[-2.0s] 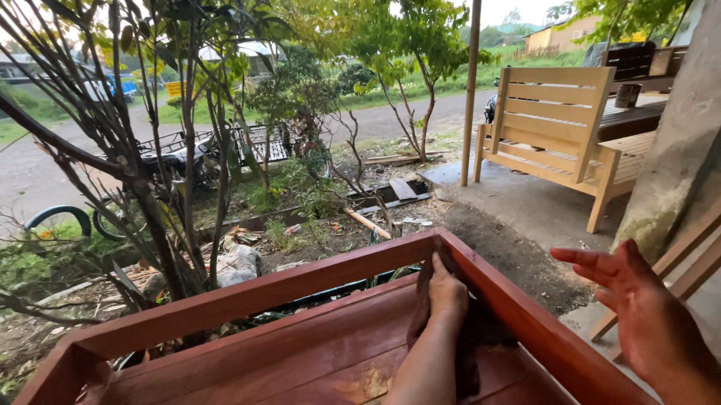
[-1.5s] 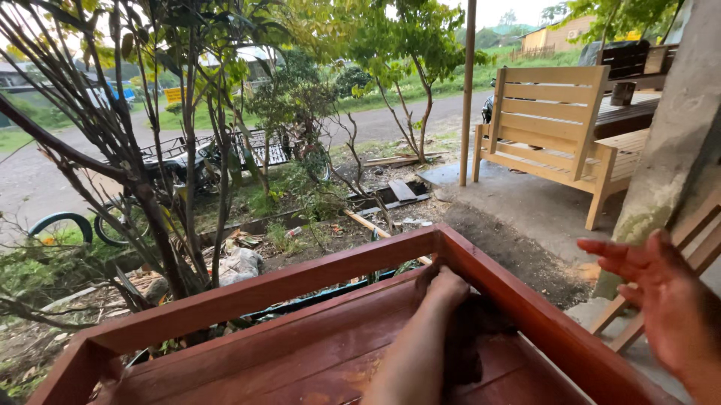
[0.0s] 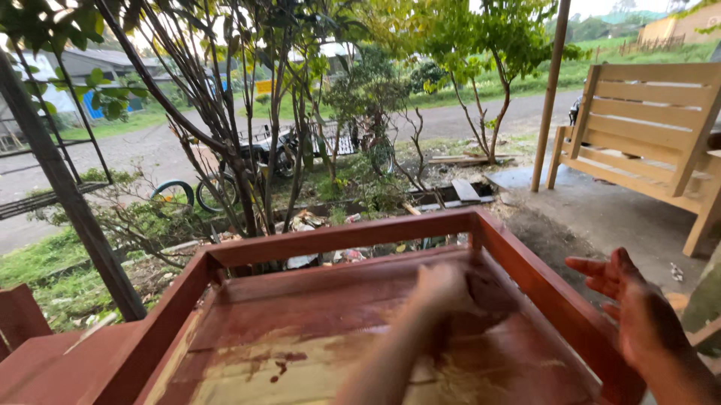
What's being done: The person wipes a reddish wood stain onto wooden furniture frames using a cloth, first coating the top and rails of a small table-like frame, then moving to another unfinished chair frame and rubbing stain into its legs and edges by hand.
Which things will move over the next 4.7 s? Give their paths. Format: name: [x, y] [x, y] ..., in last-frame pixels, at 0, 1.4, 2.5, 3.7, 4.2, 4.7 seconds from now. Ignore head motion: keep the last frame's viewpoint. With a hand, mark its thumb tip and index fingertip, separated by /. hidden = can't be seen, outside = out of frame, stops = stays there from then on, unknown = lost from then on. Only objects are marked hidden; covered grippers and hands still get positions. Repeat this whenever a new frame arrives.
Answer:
dark reddish-brown staining cloth: [482, 297] [493, 205] [556, 263] [440, 307] [400, 263] [439, 324]
left hand: [479, 323]/[483, 283] [489, 212]/[482, 200] [550, 271]/[555, 252] [471, 271]/[454, 264] [404, 203]/[402, 218] [463, 351]/[447, 324]
right hand: [624, 252]/[574, 265] [682, 247]/[633, 258] [688, 236]/[631, 245] [644, 233]/[583, 248] [538, 227]/[494, 237] [494, 286]/[478, 292]

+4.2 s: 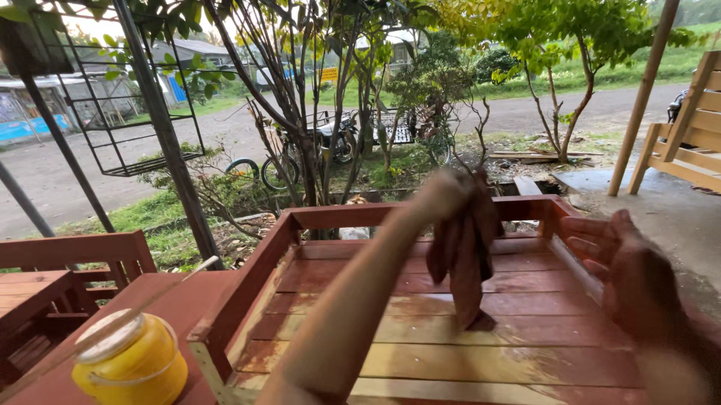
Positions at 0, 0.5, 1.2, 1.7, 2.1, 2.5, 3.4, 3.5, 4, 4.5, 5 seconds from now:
dark reddish-brown staining cloth: [465, 242] [498, 306] [299, 285] [452, 290] [440, 289] [306, 277] [300, 278] [327, 282] [562, 283] [466, 286] [286, 298]
left hand: [475, 185]/[471, 199] [523, 333]/[507, 308] [305, 281]/[301, 283] [495, 308]/[492, 301] [435, 291]/[436, 287] [308, 279]/[305, 277] [322, 279]/[317, 280] [352, 276]/[347, 276] [604, 300]/[601, 288] [465, 297]/[455, 287] [284, 302]/[282, 300]
right hand: [624, 213]/[572, 222] [563, 276]/[543, 281] [537, 276]/[536, 270] [540, 279]/[542, 270] [534, 285]/[539, 279] [531, 286]/[535, 282] [575, 270]/[570, 266] [574, 279]/[575, 272] [602, 283]/[619, 273] [575, 286]/[590, 267] [566, 270]/[579, 255]

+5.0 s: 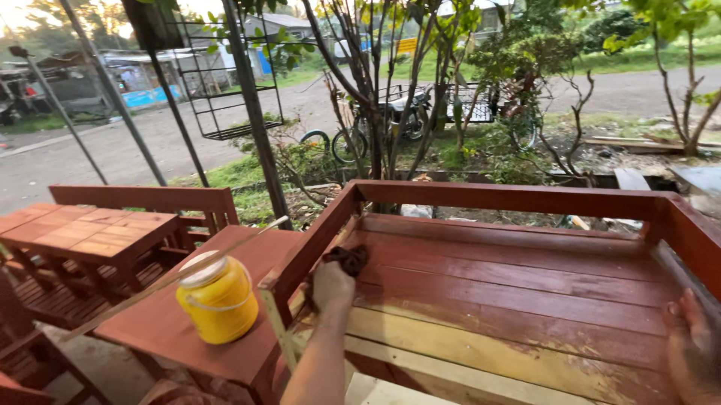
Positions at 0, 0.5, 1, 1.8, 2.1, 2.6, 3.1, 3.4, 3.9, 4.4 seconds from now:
dark reddish-brown staining cloth: [345, 263] [506, 300] [610, 326] [373, 297] [378, 295] [454, 298] [435, 256] [421, 303] [559, 322] [394, 291]
left hand: [342, 266]/[341, 264] [538, 332]/[529, 311] [622, 358]/[613, 338] [353, 305]/[367, 289] [380, 314]/[380, 268] [456, 307]/[456, 294] [431, 274]/[429, 254] [442, 338]/[431, 290] [589, 355]/[590, 331] [390, 296]/[399, 286]
right hand: [662, 279]/[685, 264] [683, 278]/[677, 287] [676, 280]/[682, 273] [658, 281]/[686, 280] [643, 279]/[664, 278] [636, 280]/[653, 284] [632, 290]/[649, 295] [630, 294]/[638, 299] [624, 298]/[645, 293] [614, 275]/[631, 277]

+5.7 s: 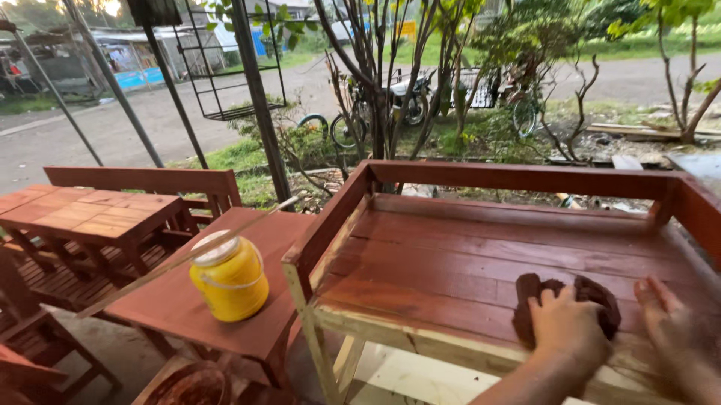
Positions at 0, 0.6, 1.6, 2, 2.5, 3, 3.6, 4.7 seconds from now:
dark reddish-brown staining cloth: [569, 301] [353, 274] [588, 327] [680, 337] [503, 317] [536, 326] outside [626, 332]
left hand: [612, 342]/[607, 317] [358, 287]/[356, 269] [660, 380]/[661, 360] outside [476, 336]/[500, 325] [523, 354]/[550, 344] outside [622, 341]/[623, 322]
right hand: [629, 263]/[646, 263] [629, 257]/[649, 257] outside outside outside outside outside outside

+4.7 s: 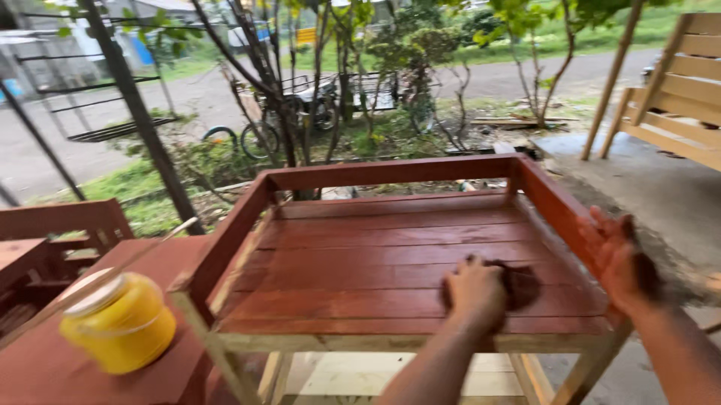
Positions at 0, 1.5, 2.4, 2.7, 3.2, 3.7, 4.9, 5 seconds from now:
dark reddish-brown staining cloth: [502, 287] [531, 275] [496, 279] [529, 279] [527, 292] [531, 293] [400, 290] [353, 284]
left hand: [500, 295]/[500, 279] [579, 275]/[577, 267] [506, 302]/[514, 288] [577, 295]/[574, 286] [585, 311]/[591, 302] [595, 325]/[598, 311] [387, 296]/[397, 283] [340, 288]/[350, 277]
right hand: [629, 215]/[588, 208] [617, 221]/[574, 215] [631, 216]/[584, 215] [626, 221]/[584, 218] [622, 221]/[580, 217] [620, 216]/[578, 214] [614, 209]/[576, 208] [612, 208]/[575, 208]

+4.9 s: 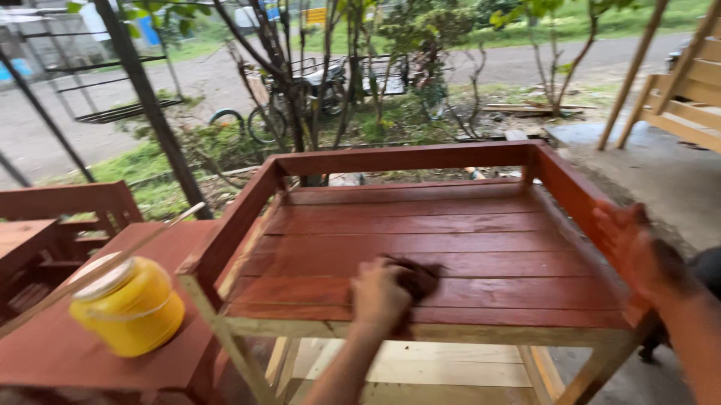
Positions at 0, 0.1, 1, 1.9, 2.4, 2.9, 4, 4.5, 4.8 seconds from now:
dark reddish-brown staining cloth: [410, 281] [362, 274] [475, 259] [303, 230] [357, 240] [467, 221] [295, 221] [305, 203] [310, 199]
left hand: [397, 287]/[407, 274] [349, 278]/[359, 267] [511, 262]/[504, 253] [299, 226]/[297, 227] [387, 223]/[382, 224] [485, 231]/[483, 221] [317, 245]/[301, 225] [309, 214]/[312, 202] [309, 201]/[313, 192]
right hand: [643, 203]/[599, 201] [641, 202]/[598, 201] [612, 210]/[581, 212] [568, 223]/[545, 228] [546, 208]/[525, 213] [549, 196]/[526, 205] [398, 214]/[411, 212] [401, 224]/[417, 220] [411, 235]/[410, 227]

